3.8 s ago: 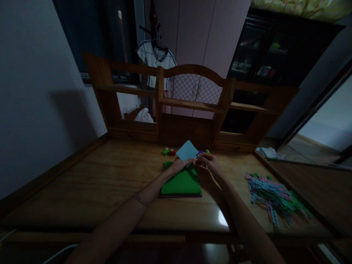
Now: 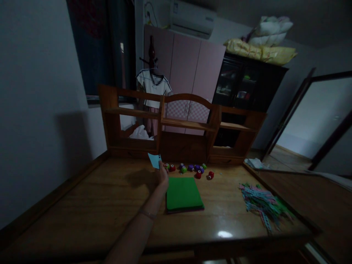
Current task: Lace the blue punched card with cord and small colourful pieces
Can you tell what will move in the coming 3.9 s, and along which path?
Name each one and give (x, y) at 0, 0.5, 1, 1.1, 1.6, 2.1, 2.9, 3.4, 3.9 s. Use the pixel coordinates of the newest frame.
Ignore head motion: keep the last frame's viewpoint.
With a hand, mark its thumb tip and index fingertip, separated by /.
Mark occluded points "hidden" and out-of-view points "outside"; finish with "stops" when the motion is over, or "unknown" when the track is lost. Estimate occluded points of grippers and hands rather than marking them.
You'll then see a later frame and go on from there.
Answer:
light blue punched card: (155, 161) (160, 159) (165, 158) (172, 158) (181, 162) (182, 163) (187, 165) (189, 166) (191, 168)
small red craft punch: (172, 168) (179, 164) (187, 160) (194, 162) (196, 166) (192, 168) (193, 170) stops

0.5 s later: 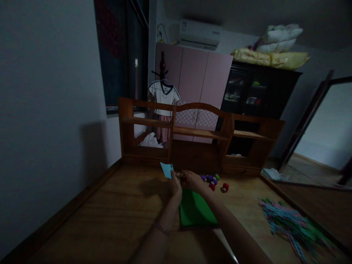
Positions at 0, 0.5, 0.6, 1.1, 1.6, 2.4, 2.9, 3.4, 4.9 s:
light blue punched card: (172, 168) (178, 167) (185, 167) (194, 171) (195, 172) (200, 175) (202, 176) (205, 178) (204, 179)
small red craft punch: (192, 173) (199, 169) (207, 172) (209, 176) (206, 179) (207, 181) (207, 182) stops
right hand: (187, 181)/(181, 171) (199, 171)/(201, 168) (207, 173)/(209, 169) (209, 180)/(208, 175) (207, 183)/(206, 178) (208, 184)/(208, 178) (207, 183)/(206, 181) stops

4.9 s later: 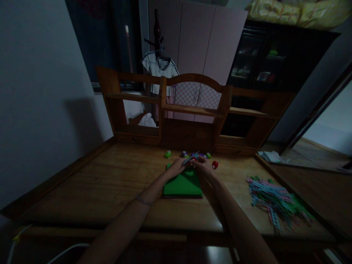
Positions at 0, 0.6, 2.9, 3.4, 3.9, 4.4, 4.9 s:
light blue punched card: (192, 156) (194, 156) (185, 147) (186, 148) (188, 151) (187, 150) (192, 154)
small red craft punch: (194, 161) hidden hidden (197, 160) (198, 162) (199, 163) (202, 159)
left hand: (188, 165)/(192, 165) (187, 166)/(191, 167) (185, 153)/(184, 162) (186, 155)/(185, 163) (189, 158)/(187, 165) (190, 158)/(188, 165) (185, 153)/(185, 149)

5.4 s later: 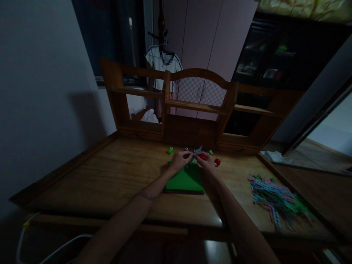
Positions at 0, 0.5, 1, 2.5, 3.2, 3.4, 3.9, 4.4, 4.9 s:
left hand: (193, 156)/(193, 153) (192, 156)/(194, 154) (193, 156)/(194, 155) (188, 150)/(188, 149) stops
right hand: (196, 156)/(195, 156) (195, 156)/(195, 157) (195, 156)/(195, 157) (205, 151)/(203, 155) (196, 154)/(194, 154) stops

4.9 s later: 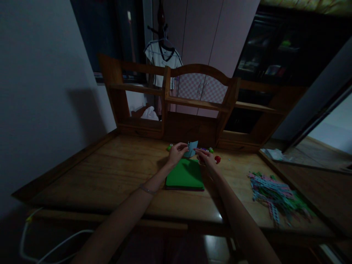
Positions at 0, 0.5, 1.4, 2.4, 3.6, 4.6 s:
light blue punched card: (191, 149) (192, 148) (192, 148) (199, 144) (187, 146) (184, 143)
small red craft punch: (203, 155) hidden hidden hidden hidden (198, 149)
left hand: (188, 148)/(188, 146) (187, 148)/(188, 146) (188, 147)/(188, 146) (197, 154)/(199, 146) (192, 150)/(190, 159) (189, 149)/(185, 158)
right hand: (198, 152)/(195, 150) (197, 152)/(194, 150) (197, 152)/(194, 151) (203, 149)/(205, 155) unknown

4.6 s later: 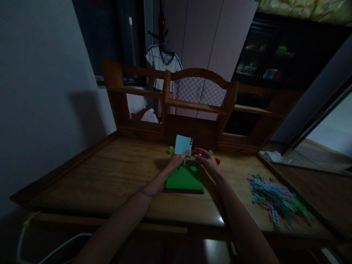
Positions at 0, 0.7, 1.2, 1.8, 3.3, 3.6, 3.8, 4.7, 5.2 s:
light blue punched card: (184, 145) (188, 147) (189, 147) (191, 150) stops
left hand: (189, 151)/(185, 160) (192, 153)/(187, 161) (191, 153)/(189, 157) (192, 155)/(192, 157) (192, 160)/(191, 160) stops
right hand: (197, 156)/(197, 149) (197, 155)/(196, 150) (196, 156)/(196, 149) (196, 156)/(195, 153) (193, 159)/(194, 160) (193, 159)/(194, 160) (193, 159)/(194, 160) (193, 160)/(193, 159) (194, 157)/(196, 161)

